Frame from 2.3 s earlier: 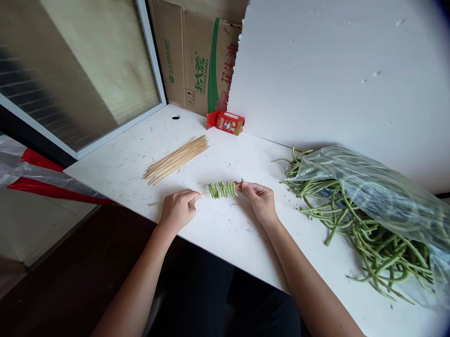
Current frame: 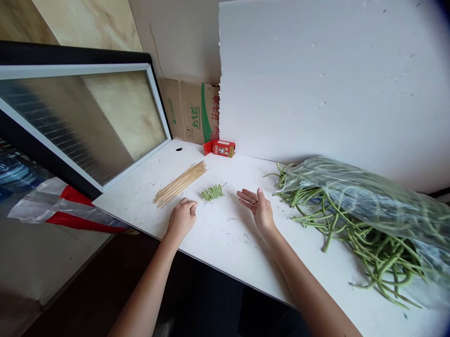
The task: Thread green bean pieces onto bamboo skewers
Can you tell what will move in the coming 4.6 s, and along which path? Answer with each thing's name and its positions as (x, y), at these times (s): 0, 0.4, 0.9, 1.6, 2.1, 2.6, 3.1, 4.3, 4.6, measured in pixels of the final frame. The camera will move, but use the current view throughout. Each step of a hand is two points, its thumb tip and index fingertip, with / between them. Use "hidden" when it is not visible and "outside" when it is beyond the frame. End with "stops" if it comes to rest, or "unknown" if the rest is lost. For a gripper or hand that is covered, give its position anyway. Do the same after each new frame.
long green bean: (333, 225) (333, 225) (335, 236) (342, 237) (357, 262) (343, 255) (289, 240) (289, 180) (334, 197)
left hand: (195, 205)/(199, 207) (196, 205)/(198, 204) (197, 208)/(195, 203) (323, 244)/(326, 230) (323, 223)/(317, 223) (330, 228)/(327, 221) (315, 243)/(310, 237) (353, 186)/(345, 189) (344, 193)/(338, 195)
right hand: (261, 187)/(243, 192) (297, 234)/(278, 237) (334, 242)/(340, 251) (341, 262)/(340, 271) (354, 330)/outside (341, 313)/outside (334, 266)/(332, 279) (364, 234)/(359, 223) (332, 241)/(328, 240)

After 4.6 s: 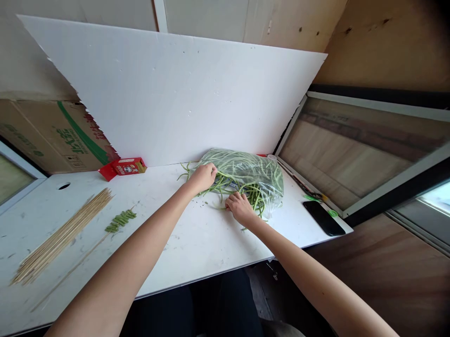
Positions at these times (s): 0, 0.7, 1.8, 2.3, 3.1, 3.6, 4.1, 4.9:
long green bean: (219, 175) (250, 182) hidden hidden (223, 229) (163, 253) (163, 248) (166, 259)
left hand: (216, 171)/(216, 173) (214, 189)/(215, 182) (235, 213)/(236, 200) (237, 201)/(242, 193) (201, 182)/(213, 182) (147, 198)/(156, 196) (144, 210)/(151, 209) (154, 205)/(159, 208)
right hand: (228, 206)/(227, 206) (265, 198)/(259, 201) unknown

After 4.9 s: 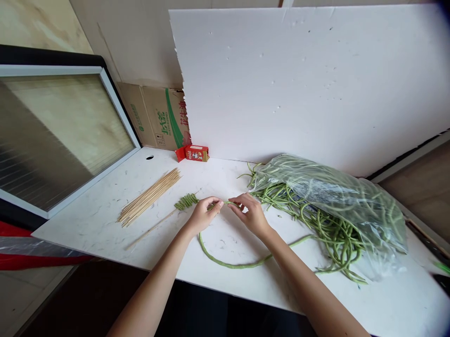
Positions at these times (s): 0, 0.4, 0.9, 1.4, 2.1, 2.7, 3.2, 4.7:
long green bean: (229, 266) (231, 267) (229, 269) (228, 275) (229, 277) (231, 278) (230, 277) (235, 268)
left hand: (224, 203)/(224, 206) (229, 203)/(230, 207) (228, 211)/(226, 218) (231, 214)/(230, 220) (227, 208)/(230, 211) (223, 206)/(224, 205) (230, 213)/(227, 206) (226, 212)/(227, 213)
right hand: (230, 206)/(227, 202) (233, 208)/(230, 203) (229, 213)/(224, 211) (232, 212)/(229, 214) (233, 210)/(230, 210) (235, 213)/(233, 212) (232, 213)/(228, 208) (231, 214)/(228, 217)

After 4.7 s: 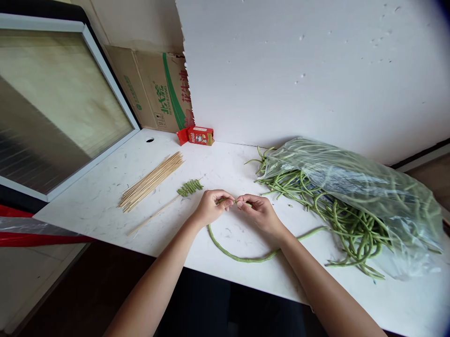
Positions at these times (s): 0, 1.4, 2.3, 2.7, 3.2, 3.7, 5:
long green bean: (243, 259) (243, 259) (246, 258) (248, 254) stops
left hand: (234, 200)/(234, 202) (237, 200)/(237, 187) (239, 201)/(238, 199) (237, 200)/(236, 204) (233, 203)/(235, 207) (231, 195)/(233, 195) (235, 200)/(235, 192)
right hand: (240, 203)/(236, 205) (240, 202)/(236, 196) (242, 201)/(238, 197) (241, 204)/(236, 201) (240, 207)/(236, 205) (250, 196)/(246, 192) (237, 204)/(235, 192)

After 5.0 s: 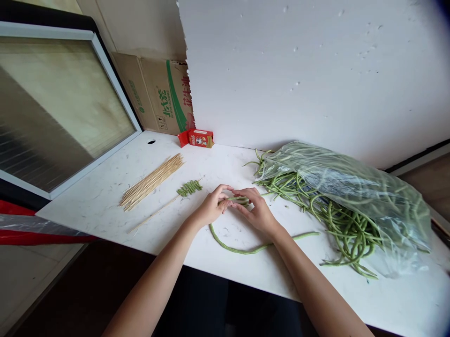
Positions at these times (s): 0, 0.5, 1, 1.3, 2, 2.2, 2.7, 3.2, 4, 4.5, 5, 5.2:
long green bean: (245, 252) (245, 250) (246, 248) (244, 245) (240, 243) (240, 244) (239, 243) (238, 247) (240, 241) (240, 247) stops
left hand: (233, 200)/(233, 192) (234, 199)/(232, 195) (237, 201)/(236, 201) (234, 200)/(234, 200) (232, 202)/(233, 206) (230, 203)/(233, 207) (230, 206)/(233, 212) (235, 202)/(236, 200) (235, 198)/(242, 204) (235, 203)/(243, 209) (238, 200)/(237, 205) (239, 199)/(235, 208)
right hand: (235, 204)/(233, 192) (243, 195)/(241, 193) (239, 201)/(235, 199) (238, 201)/(235, 199) (237, 207)/(232, 204) (237, 209)/(232, 205) (237, 212)/(232, 211) (238, 203)/(235, 201) (244, 203)/(241, 203) (247, 209)/(243, 209) (240, 203)/(237, 201) (239, 203)/(236, 201)

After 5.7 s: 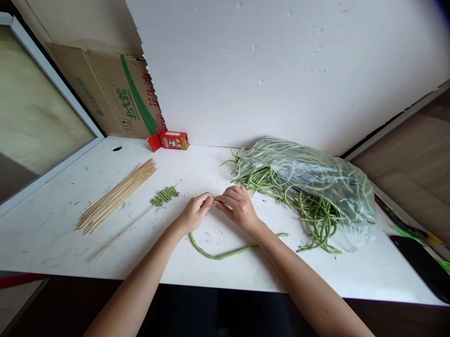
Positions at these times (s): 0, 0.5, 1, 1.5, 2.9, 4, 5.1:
long green bean: (220, 257) (218, 250) (218, 249) (218, 249) (218, 242) stops
left hand: (213, 198)/(210, 209) (205, 193)/(207, 199) (208, 195)/(211, 187) (215, 201)/(211, 191) (213, 200)/(213, 201) (210, 198)/(211, 199) (210, 196)/(208, 189)
right hand: (217, 203)/(213, 200) (220, 193)/(218, 190) (232, 183)/(223, 180) (216, 201)/(214, 197) (216, 203)/(213, 202) (217, 203)/(217, 203) (214, 202)/(211, 190)

